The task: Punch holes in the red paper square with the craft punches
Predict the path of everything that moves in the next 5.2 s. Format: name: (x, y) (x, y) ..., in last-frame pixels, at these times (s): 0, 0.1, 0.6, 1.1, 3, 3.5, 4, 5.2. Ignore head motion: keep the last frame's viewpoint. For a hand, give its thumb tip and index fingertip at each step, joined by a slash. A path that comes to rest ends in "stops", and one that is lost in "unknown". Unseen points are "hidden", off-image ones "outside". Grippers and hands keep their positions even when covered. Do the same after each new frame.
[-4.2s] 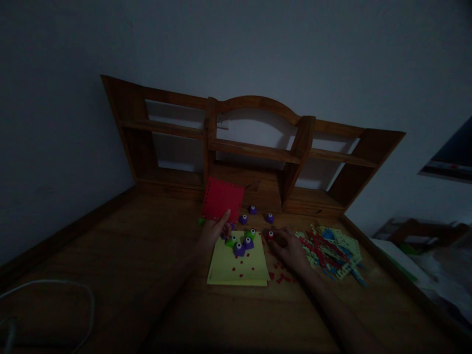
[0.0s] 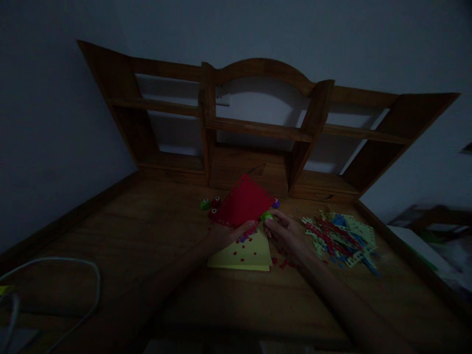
red paper square: (244, 203) (246, 204) (247, 205) (247, 206) hidden hidden hidden (220, 186)
green craft punch: (267, 217) (267, 218) (266, 219) (266, 219) (262, 219) (268, 216) (260, 233) (259, 233)
purple craft punch: (239, 235) (239, 235) (239, 235) (239, 235) (239, 235) (239, 235) (239, 235) (247, 221)
right hand: (267, 221)/(266, 216) (267, 221)/(266, 218) (268, 222)/(266, 218) (267, 222)/(265, 218) (264, 224)/(261, 217) (273, 214)/(270, 211) (263, 225)/(258, 224) (249, 228)/(247, 216)

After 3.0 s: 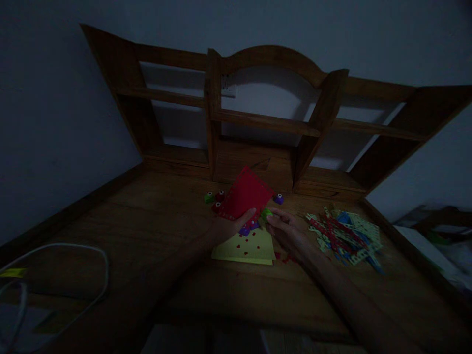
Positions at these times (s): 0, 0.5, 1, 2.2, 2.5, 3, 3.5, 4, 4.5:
red paper square: hidden hidden hidden (225, 180) (241, 187) (244, 182) stops
green craft punch: (266, 213) (272, 211) (263, 228) stops
purple craft punch: (244, 231) (244, 231) (244, 231) (252, 215) (276, 202) (271, 204) (263, 208) stops
right hand: (268, 219)/(265, 212) (278, 209)/(275, 206) (267, 219)/(262, 219) (253, 222)/(251, 210) (275, 204)/(274, 203) (270, 207)/(268, 201) (262, 216)/(264, 205) stops

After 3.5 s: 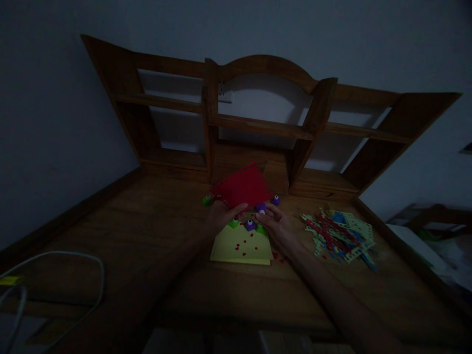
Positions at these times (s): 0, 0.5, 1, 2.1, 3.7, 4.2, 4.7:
red paper square: (243, 188) (243, 185) (242, 184) (244, 192) (253, 197) (252, 197) (256, 194)
purple craft punch: (260, 209) (260, 210) (260, 209) (262, 210) (269, 207) (271, 209) (274, 208)
right hand: (259, 217)/(261, 206) (258, 218)/(261, 207) (258, 218)/(260, 208) (265, 210)/(263, 215) (274, 203)/(270, 204) (276, 205)/(273, 205) (278, 203)/(274, 203)

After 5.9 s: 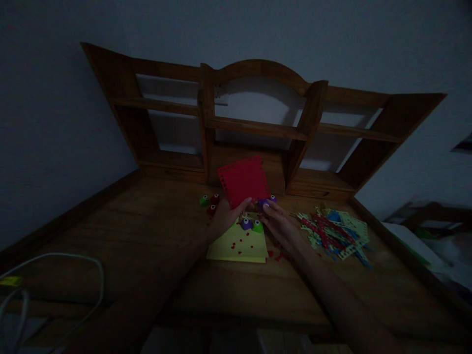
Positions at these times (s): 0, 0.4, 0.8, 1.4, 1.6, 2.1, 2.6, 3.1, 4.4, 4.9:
right hand: (264, 209)/(263, 202) (261, 211)/(261, 202) (262, 211)/(263, 201) (264, 209)/(263, 202) (272, 199)/(265, 200) (268, 203)/(263, 203) (266, 206)/(264, 204) (265, 209)/(264, 200) stops

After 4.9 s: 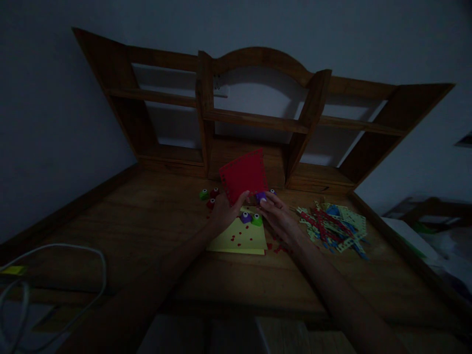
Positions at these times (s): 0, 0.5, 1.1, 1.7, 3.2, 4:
left hand: (246, 193)/(246, 198) (247, 193)/(247, 198) (247, 194)/(247, 200) (249, 197)/(248, 207) (251, 202)/(250, 201) (247, 194)/(244, 193)

